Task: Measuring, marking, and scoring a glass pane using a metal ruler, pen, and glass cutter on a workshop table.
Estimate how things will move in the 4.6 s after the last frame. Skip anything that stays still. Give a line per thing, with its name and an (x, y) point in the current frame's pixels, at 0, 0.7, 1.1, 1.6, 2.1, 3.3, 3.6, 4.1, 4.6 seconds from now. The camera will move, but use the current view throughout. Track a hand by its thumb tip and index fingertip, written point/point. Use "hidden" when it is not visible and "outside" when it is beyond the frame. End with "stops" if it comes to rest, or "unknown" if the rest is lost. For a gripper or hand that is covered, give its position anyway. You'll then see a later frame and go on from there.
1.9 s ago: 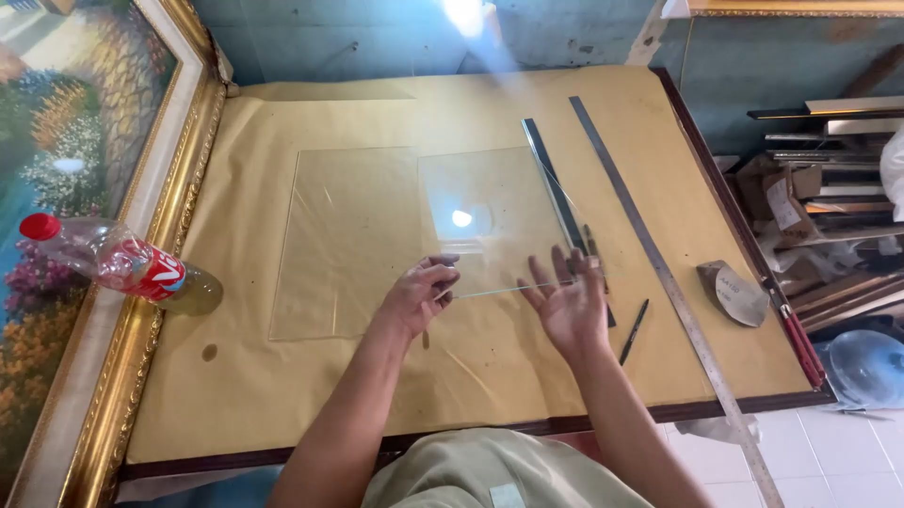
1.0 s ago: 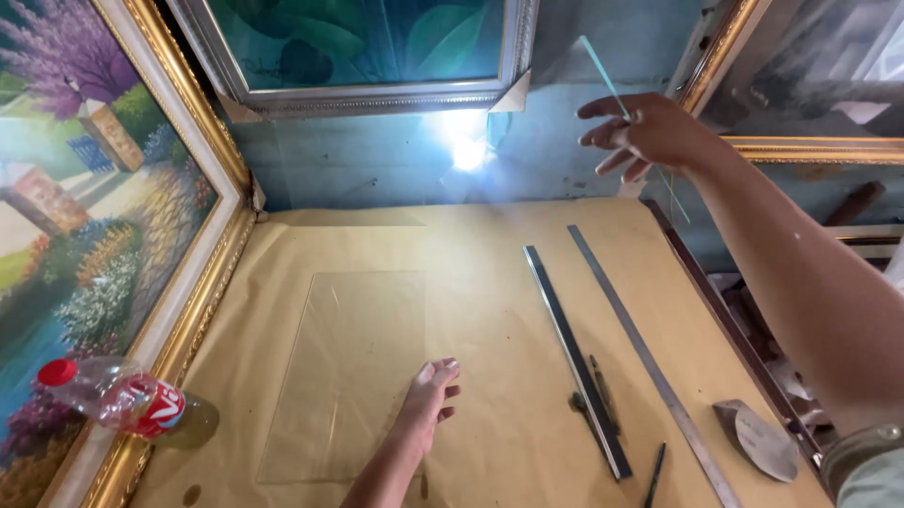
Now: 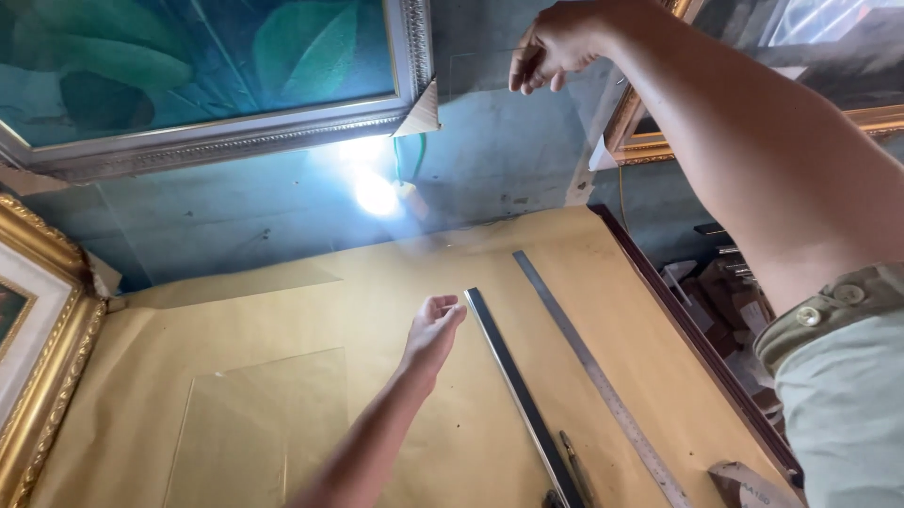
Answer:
clear glass pane: (501, 127) (504, 155) (500, 154) (498, 162) (498, 162) hidden hidden hidden hidden
clear rectangular glass pane: (261, 444) (261, 444) (261, 444) (261, 444) (280, 469) (345, 473) (342, 486) outside outside
left hand: (461, 309)/(458, 302) (491, 140)/(476, 129) (484, 146)/(469, 135) (497, 212)/(488, 214) outside outside outside outside outside
right hand: (531, 87)/(513, 87) (527, 76)/(513, 40) (525, 76)/(510, 23) (482, 203)/(485, 162) (432, 497)/(435, 454) outside outside outside/(423, 505) outside/(422, 506)

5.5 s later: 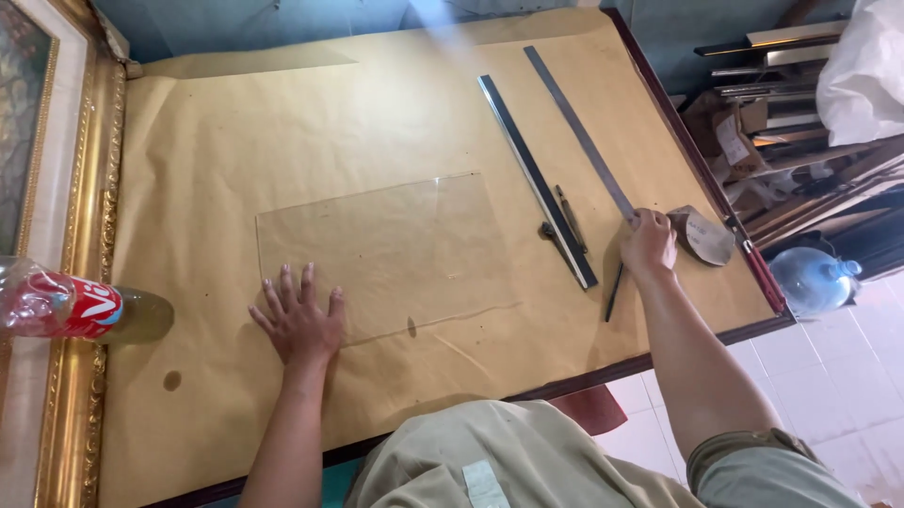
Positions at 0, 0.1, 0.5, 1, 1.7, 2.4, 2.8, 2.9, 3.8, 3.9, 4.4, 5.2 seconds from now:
long metal ruler: (634, 223) (636, 225) (654, 198) (561, 202) (497, 276) (501, 277) (507, 269) (507, 269) (501, 282) (499, 284) (504, 286) (511, 281)
black pen: (614, 291) (614, 291) (614, 291) (614, 291) (614, 291) (614, 291) (619, 285) (624, 281) (525, 256) (527, 259) (533, 256) (485, 253)
left hand: (339, 293)/(309, 269) (337, 293)/(307, 270) (316, 292)/(288, 269) (275, 337)/(236, 346) (277, 338)/(242, 361) stops
right hand: (626, 234)/(635, 216) (632, 235)/(643, 219) (654, 204)/(653, 198) (572, 203)/(599, 214) (514, 271)/(534, 266) (542, 255)/(545, 247) (602, 290)/(619, 285) (607, 289)/(621, 284) (520, 273)/(518, 260) (522, 276)/(520, 264) (520, 272)/(528, 260) (460, 267)/(462, 266)

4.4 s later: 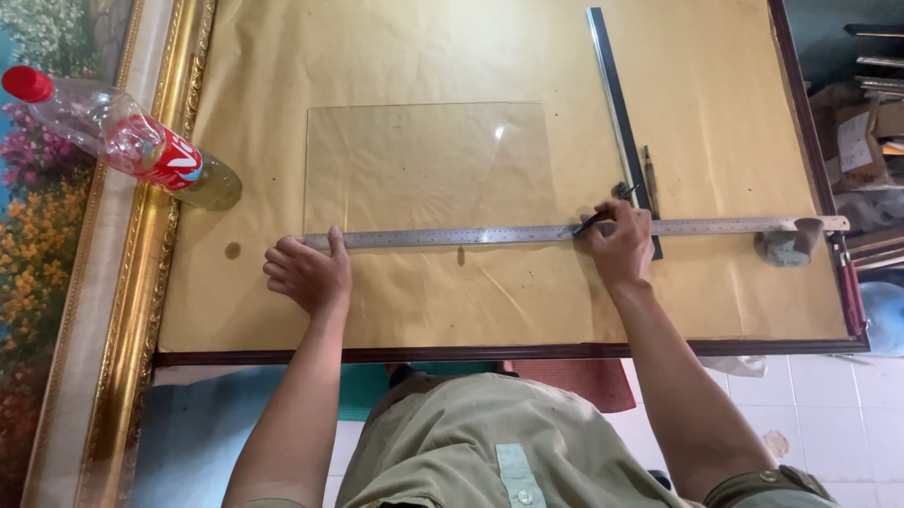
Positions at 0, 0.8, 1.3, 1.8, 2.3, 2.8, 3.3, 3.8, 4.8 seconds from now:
long metal ruler: (572, 231) (579, 230) (583, 228) (584, 228) (585, 229) (586, 228) (578, 226) (575, 168) (578, 114)
black pen: (605, 212) (557, 194) (550, 197) (550, 198) (550, 200) (560, 194) (610, 227) (611, 165) (544, 50)
left hand: (336, 234)/(300, 244) (337, 233)/(301, 243) (338, 233)/(302, 241) (339, 233)/(302, 243) (338, 232)/(302, 243) (338, 234)/(302, 243) (343, 228)/(299, 237) (351, 177)/(302, 177) (341, 126)/(308, 127)
right hand: (587, 225)/(599, 213) (527, 205)/(529, 205) (518, 209)/(522, 211) (517, 210)/(520, 209) (518, 211)/(520, 211) (531, 202)/(532, 204) (601, 235)/(592, 217) (608, 186)/(600, 163) (528, 77)/(515, 79)

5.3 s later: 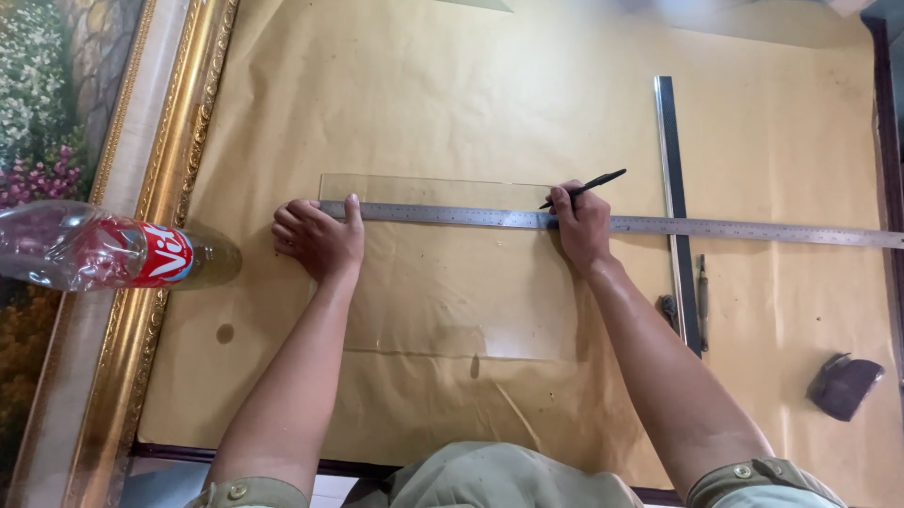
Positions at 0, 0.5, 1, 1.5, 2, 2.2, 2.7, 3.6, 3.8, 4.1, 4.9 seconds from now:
clear rectangular glass pane: (448, 265) (448, 265) (448, 265) (448, 265) (448, 265) (448, 265) (447, 276) (451, 289) (450, 281) (452, 285) (436, 288)
long metal ruler: (614, 224) (612, 224) (611, 225) (605, 225) (608, 215) (684, 232) (752, 320) (767, 341) stops
black straightedge strip: (677, 209) (677, 209) (677, 209) (677, 209) (677, 209) (677, 209) (677, 209) (660, 224) (662, 222) (669, 213) (510, 226)
black pen: (583, 189) (577, 191) (575, 191) (626, 205) (652, 226) (690, 243) (759, 331) (703, 354) (700, 350) (694, 354) (538, 381)
left hand: (350, 205)/(312, 209) (351, 206)/(313, 210) (350, 208)/(313, 210) (352, 208)/(314, 212) (424, 259)/(389, 240) (460, 304)/(430, 280) (608, 354)/(610, 291) (634, 364)/(630, 306) (525, 318)/(507, 273) (495, 326)/(480, 279) (482, 316)/(458, 270)
right hand: (556, 186)/(549, 198) (547, 190)/(543, 200) (546, 191)/(543, 201) (606, 189)/(594, 182) (641, 238)/(637, 209) (669, 248)/(677, 226) (755, 329)/(756, 305) (681, 349)/(700, 334) (685, 352)/(702, 327) (692, 350)/(698, 333) (518, 384)/(544, 341)

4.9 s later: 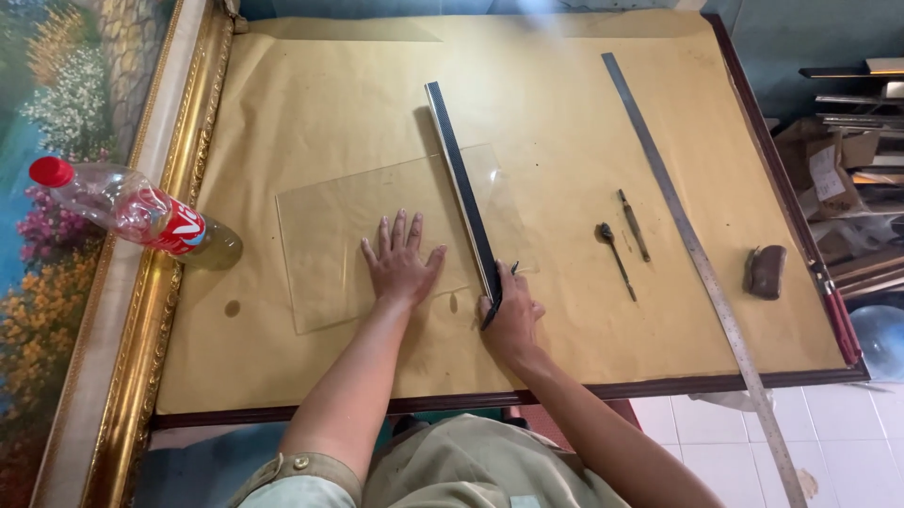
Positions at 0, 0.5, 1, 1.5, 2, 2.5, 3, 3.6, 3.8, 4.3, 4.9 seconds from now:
black straightedge strip: (463, 199) (457, 208) (458, 212) (456, 214) (443, 216) stops
black pen: (499, 296) (508, 306) (506, 311) (505, 319) (482, 330) stops
left hand: (442, 247)/(419, 219) (455, 223)/(438, 202) (468, 225)/(448, 187) (462, 229)/(445, 189) (443, 235)/(430, 193) stops
right hand: (483, 302)/(497, 262) (484, 318)/(494, 272) (484, 321)/(491, 277) (480, 330)/(482, 288) (457, 350)/(456, 305) (464, 350)/(457, 309) stops

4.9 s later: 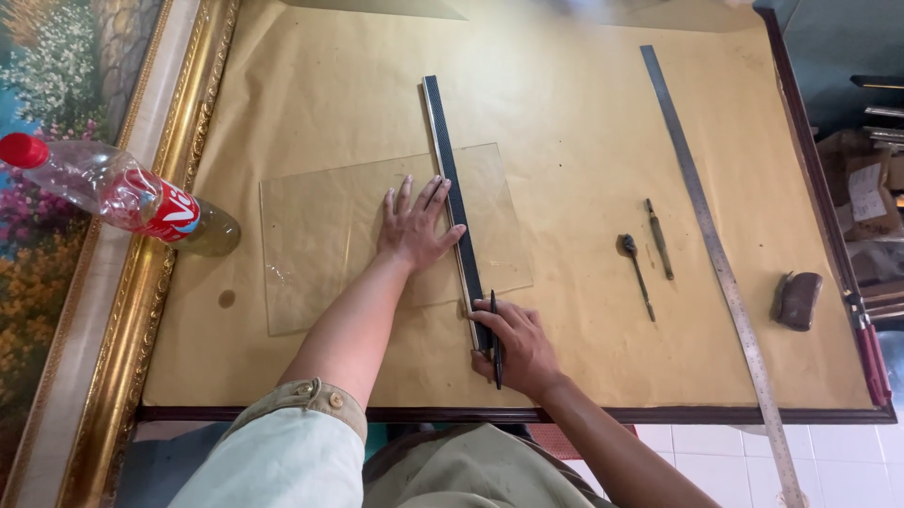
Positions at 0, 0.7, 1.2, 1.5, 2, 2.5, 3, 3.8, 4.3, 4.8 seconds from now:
black pen: (496, 340) (495, 341) (494, 342) (494, 342) (494, 342) (493, 343) (491, 341) (568, 299) (584, 289) (584, 289)
dark swab stick with round head: (637, 271) (637, 271) (637, 271) (637, 271) (637, 271) (637, 271) (637, 271) (637, 271) (643, 258) (496, 284)
left hand: (460, 230)/(447, 183) (460, 231)/(447, 185) (459, 232)/(446, 185) (458, 232)/(445, 184) (459, 231)/(446, 185) (459, 230)/(447, 184) (462, 229)/(446, 182) (466, 254)/(448, 180) stops
right hand: (475, 355)/(471, 317) (479, 356)/(472, 318) (477, 356)/(470, 319) (478, 357)/(470, 320) (477, 355)/(470, 319) (476, 356)/(471, 320) (475, 354)/(470, 319) (562, 300)/(548, 278) (640, 285)/(651, 289) (508, 307)/(516, 302)

